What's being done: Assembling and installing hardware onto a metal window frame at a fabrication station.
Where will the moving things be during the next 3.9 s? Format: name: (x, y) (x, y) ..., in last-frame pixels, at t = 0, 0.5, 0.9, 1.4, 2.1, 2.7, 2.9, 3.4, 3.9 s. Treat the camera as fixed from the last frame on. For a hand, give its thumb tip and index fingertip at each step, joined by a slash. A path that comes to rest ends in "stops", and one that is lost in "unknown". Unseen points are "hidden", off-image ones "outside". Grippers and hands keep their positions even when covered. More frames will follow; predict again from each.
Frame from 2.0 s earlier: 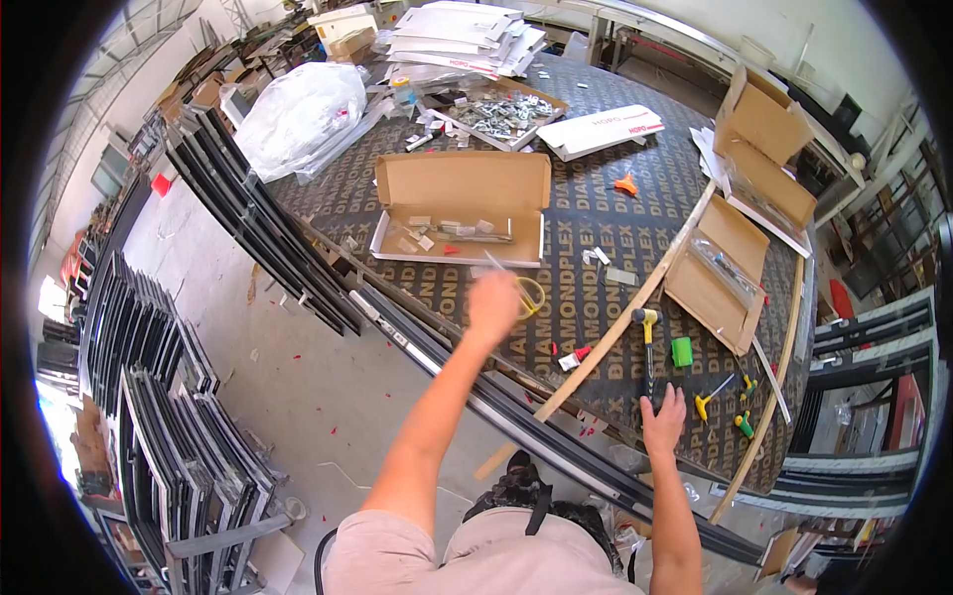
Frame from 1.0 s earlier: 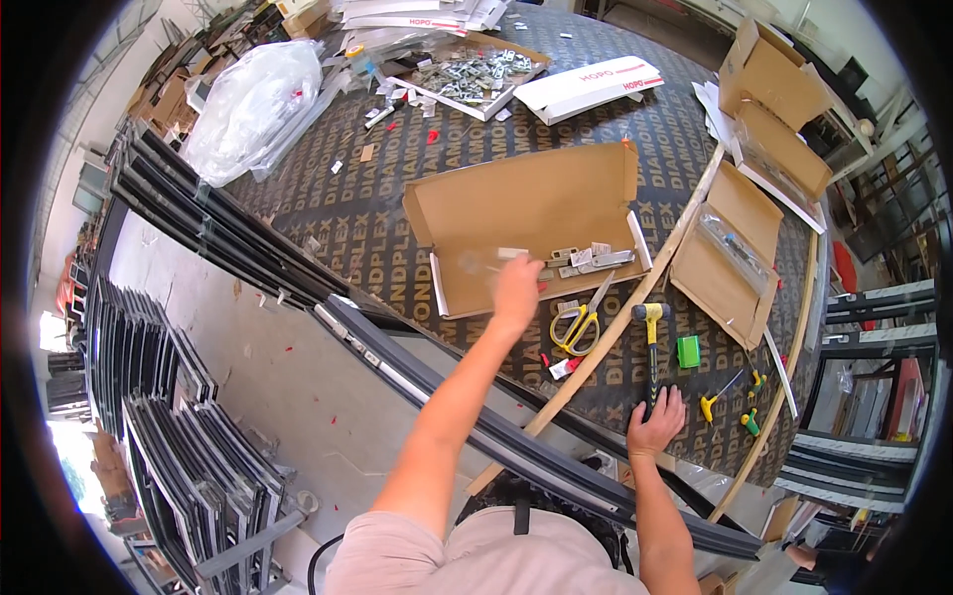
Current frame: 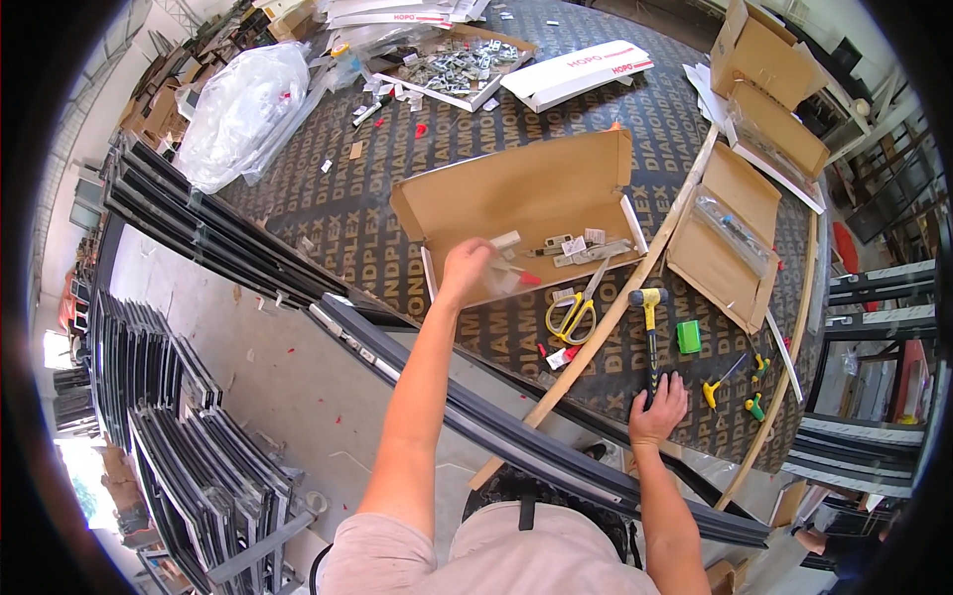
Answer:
dark metal glazed window frame: (521, 442) (521, 442) (521, 442) (521, 442) (521, 442) (521, 442) (612, 486) (621, 498) (592, 493)
small silver metal latch fitting: hidden hidden (582, 263) (715, 445) (765, 541) (752, 558) (770, 545) (769, 541) (764, 538)
left hand: (480, 254)/(494, 251) (536, 252)/(531, 246) (562, 306)/(569, 306) (678, 465)/(679, 465) (764, 523)/(766, 513) (755, 546)/(755, 537) (748, 532)/(758, 525) (747, 552)/(751, 549) (721, 548)/(750, 516)
right hand: (645, 393)/(666, 376) (643, 393)/(664, 375) (641, 386)/(663, 370) (712, 456)/(702, 425) (765, 545)/(772, 534) (749, 555)/(754, 551) (765, 547)/(764, 548) stops

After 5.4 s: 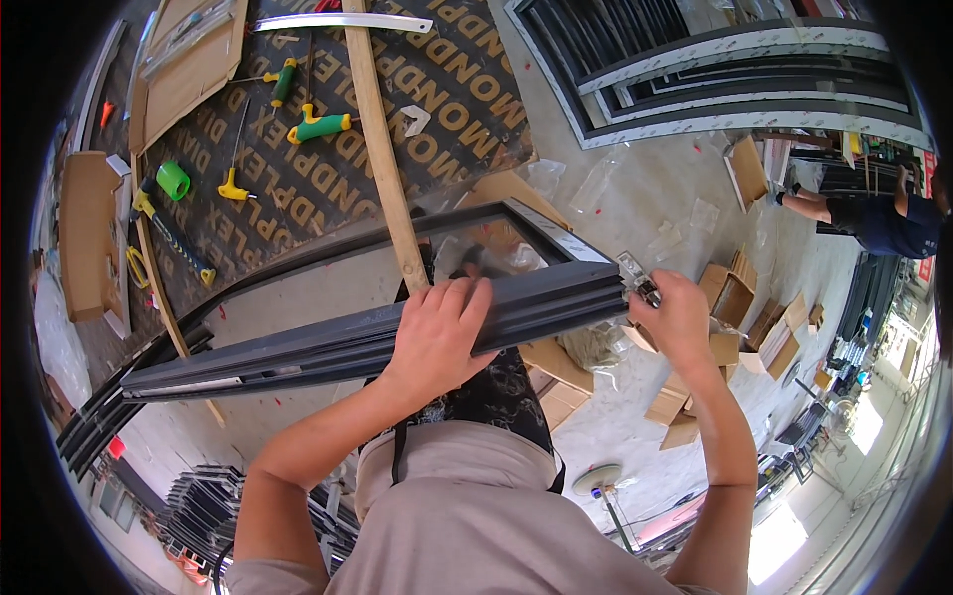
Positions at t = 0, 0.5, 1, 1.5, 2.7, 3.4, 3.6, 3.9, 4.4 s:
dark metal glazed window frame: (380, 339) (381, 340) (375, 336) (372, 340) (363, 331) (316, 348) (328, 342) stops
small silver metal latch fitting: (640, 280) (643, 277) hidden hidden hidden (642, 272) (624, 267) (602, 317) (608, 335)
small metal slider fitting: (624, 297) (624, 298) (624, 296) (605, 307) (613, 296) hidden hidden hidden hidden
long flat silver metal bar: (344, 21) (344, 21) (344, 21) (344, 21) (344, 21) (344, 21) (344, 21) (344, 21) (508, 200)
left hand: (485, 350)/(487, 281) (488, 351)/(487, 285) (478, 349)/(477, 283) (471, 348)/(471, 284) (463, 354)/(466, 286) (458, 304)/(448, 268) (315, 238)/(302, 214) (312, 62)/(318, 41) (431, 232)/(432, 225)
right hand: (633, 297)/(652, 294) (629, 300)/(643, 284) (670, 319)/(666, 303) (646, 309)/(638, 296) (639, 296)/(627, 281) (647, 298)/(639, 283) (630, 292)/(623, 275) (572, 322)/(581, 305) (560, 318)/(564, 289)

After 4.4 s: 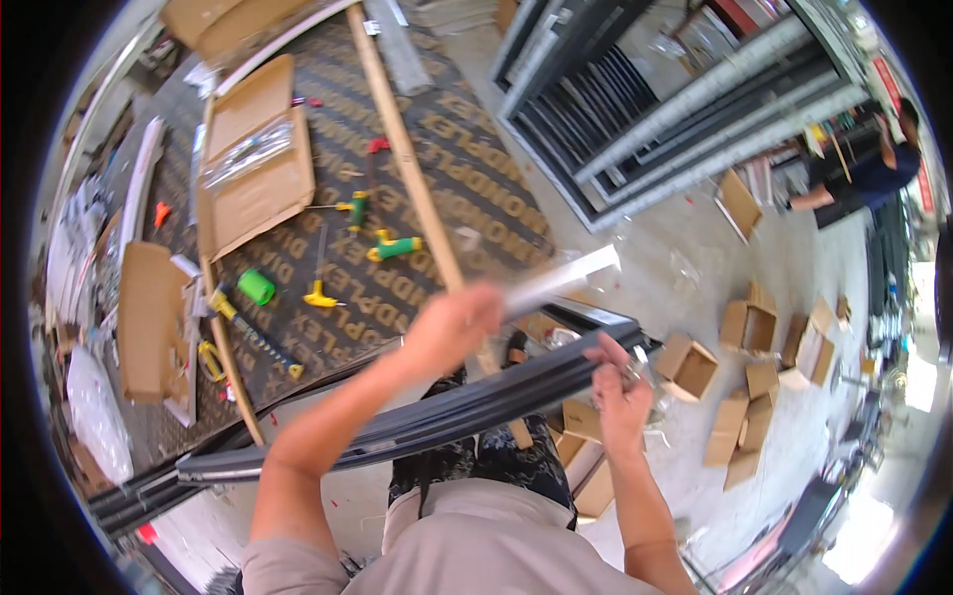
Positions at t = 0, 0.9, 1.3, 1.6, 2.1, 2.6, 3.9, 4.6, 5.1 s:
dark metal glazed window frame: (424, 419) (455, 406) (455, 405) (455, 405) (454, 405) (455, 407) (469, 415) (460, 416) (450, 417)
small silver metal latch fitting: (637, 367) (746, 320) (743, 308) (743, 302) (742, 291) (745, 294) (740, 306) (744, 296) (734, 300)
long flat silver metal bar: (548, 286) (703, 322) (700, 316) (699, 312) (698, 307) (700, 310) (696, 325) (696, 320) (689, 321)
left hand: (497, 318)/(496, 313) (592, 387)/(569, 339) (591, 386)/(569, 339) (592, 386)/(572, 340) (596, 386)/(573, 339) (593, 386)/(572, 340) (598, 393)/(580, 340) (592, 395)/(572, 341) (586, 396)/(568, 344)
right hand: (599, 363)/(598, 343) (735, 309)/(734, 317) (732, 300)/(730, 307) (732, 294)/(731, 301) (728, 286)/(728, 292) (732, 286)/(731, 291) (725, 306)/(724, 308) (726, 297)/(727, 300) (719, 299)/(719, 302)

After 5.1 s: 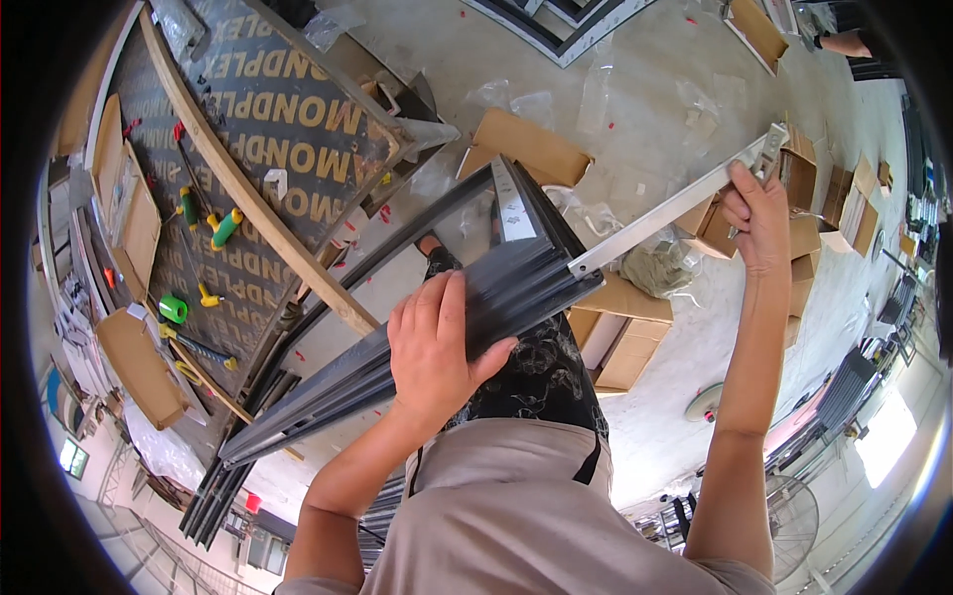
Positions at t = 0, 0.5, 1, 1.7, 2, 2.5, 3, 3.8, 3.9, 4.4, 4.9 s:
small silver metal latch fitting: (759, 168) (841, 204) (878, 395) (827, 347) (807, 331) (776, 308) (734, 205) (719, 192) (726, 196) (729, 199) (734, 207)
long flat silver metal bar: (682, 202) (738, 211) (781, 298) (711, 393) (731, 429) (741, 335) (706, 207) (679, 201) (685, 205) (683, 209) (679, 214)
left hand: (506, 340)/(457, 276) (510, 301)/(483, 255) (516, 279)/(494, 238) (533, 262)/(510, 235) (532, 263)/(506, 247) (523, 264)/(503, 235) (508, 271)/(494, 240) (512, 271)/(495, 243) (513, 271)/(496, 241) (528, 269)/(505, 243) (536, 270)/(515, 250)
right hand: (733, 164)/(735, 169) (808, 187)/(789, 174) (841, 403)/(790, 335) (753, 494)/(702, 402) (760, 533)/(723, 441) (873, 299)/(829, 283) (760, 165)/(741, 157) (739, 147)/(720, 143) (745, 153)/(727, 150) (750, 154)/(733, 157) (760, 156)/(744, 158)

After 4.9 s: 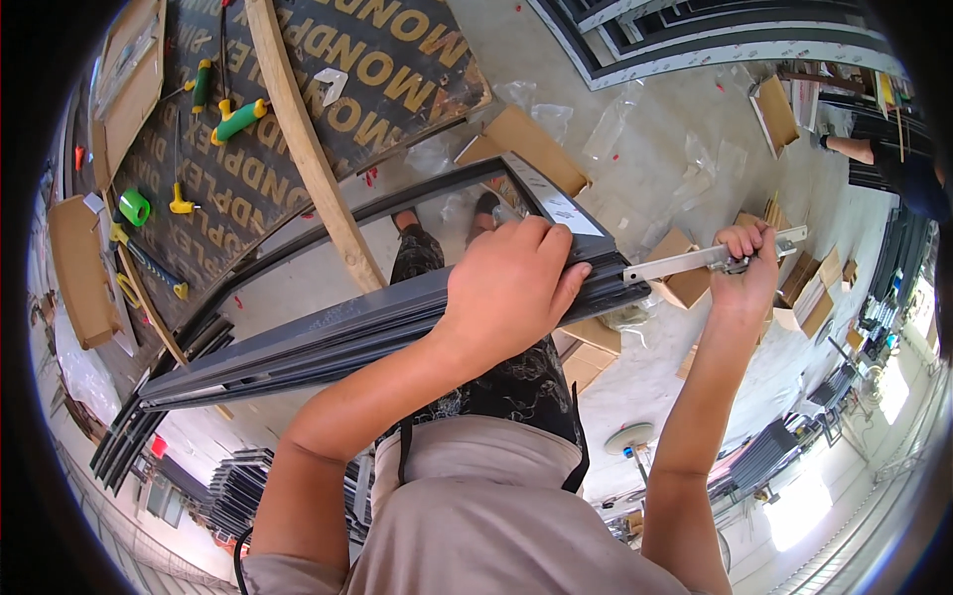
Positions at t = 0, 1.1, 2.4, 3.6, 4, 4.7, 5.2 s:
dark metal glazed window frame: (380, 324) (400, 316) (364, 327) (376, 319) (368, 320) (372, 324) (378, 327)
small silver metal latch fitting: (740, 262) (703, 275) hidden (693, 271) (656, 263) (640, 271) (642, 282)
long flat silver metal bar: (715, 254) (668, 266) (449, 328) stops
left hand: (578, 270)/(561, 245) (580, 268)/(562, 238) (481, 325)/(478, 240) (344, 355)/(345, 303) (348, 356)/(348, 298) (369, 358)/(362, 296) (370, 363)/(367, 302)
right hand: (773, 227)/(761, 225) (735, 236)/(713, 236) (681, 270)/(680, 238) (695, 271)/(680, 254) (669, 277)/(658, 253) (659, 275)/(658, 260) (662, 284)/(661, 265)

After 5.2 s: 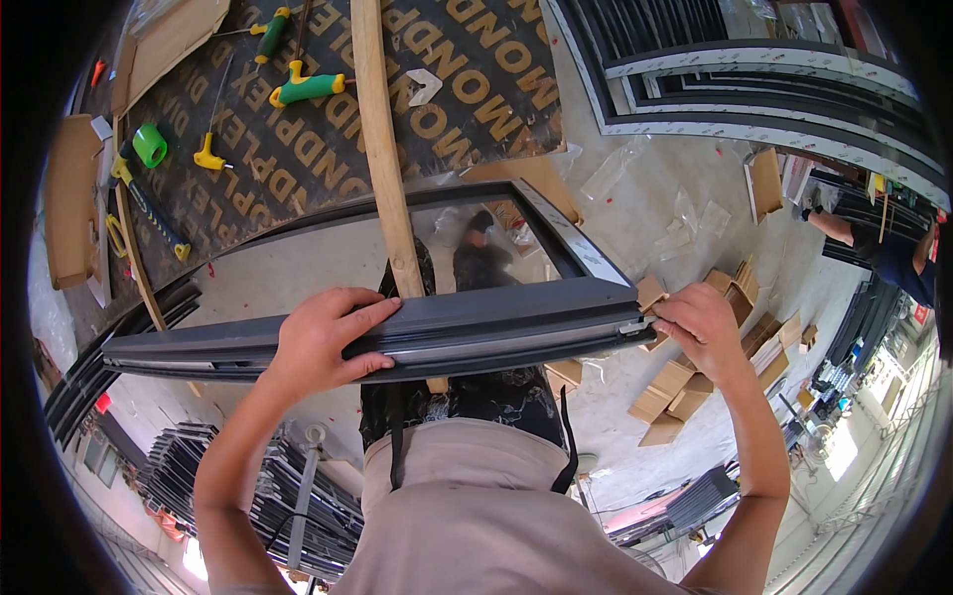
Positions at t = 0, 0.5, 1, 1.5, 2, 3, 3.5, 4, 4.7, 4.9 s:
dark metal glazed window frame: (402, 330) (414, 340) (406, 335) (391, 330) (343, 316) (291, 317) (364, 306) (357, 308) stops
small silver metal latch fitting: (640, 324) (640, 325) (658, 320) (622, 318) (612, 314) (608, 332) (605, 343) stops
yellow and black mallet: (147, 207) (147, 207) (147, 207) (147, 207) (147, 207) (124, 214) (734, 365) (695, 360) (683, 372) (706, 363)
left hand: (386, 364)/(396, 304) (383, 373)/(391, 313) (383, 369)/(392, 308) (377, 362)/(364, 295) (360, 339)/(339, 289) (379, 320)/(364, 268) (357, 326)/(347, 281) (346, 325)/(340, 284) (341, 316)/(341, 275) (338, 318)/(338, 278)
right hand: (658, 329)/(662, 313) (651, 338)/(660, 322) (673, 333)/(689, 306) (665, 315)/(669, 305) (658, 310)/(661, 300) (177, 262)/(184, 230) (705, 375)/(711, 360) (682, 375)/(673, 370) (687, 374)/(679, 363) (690, 371)/(684, 354)

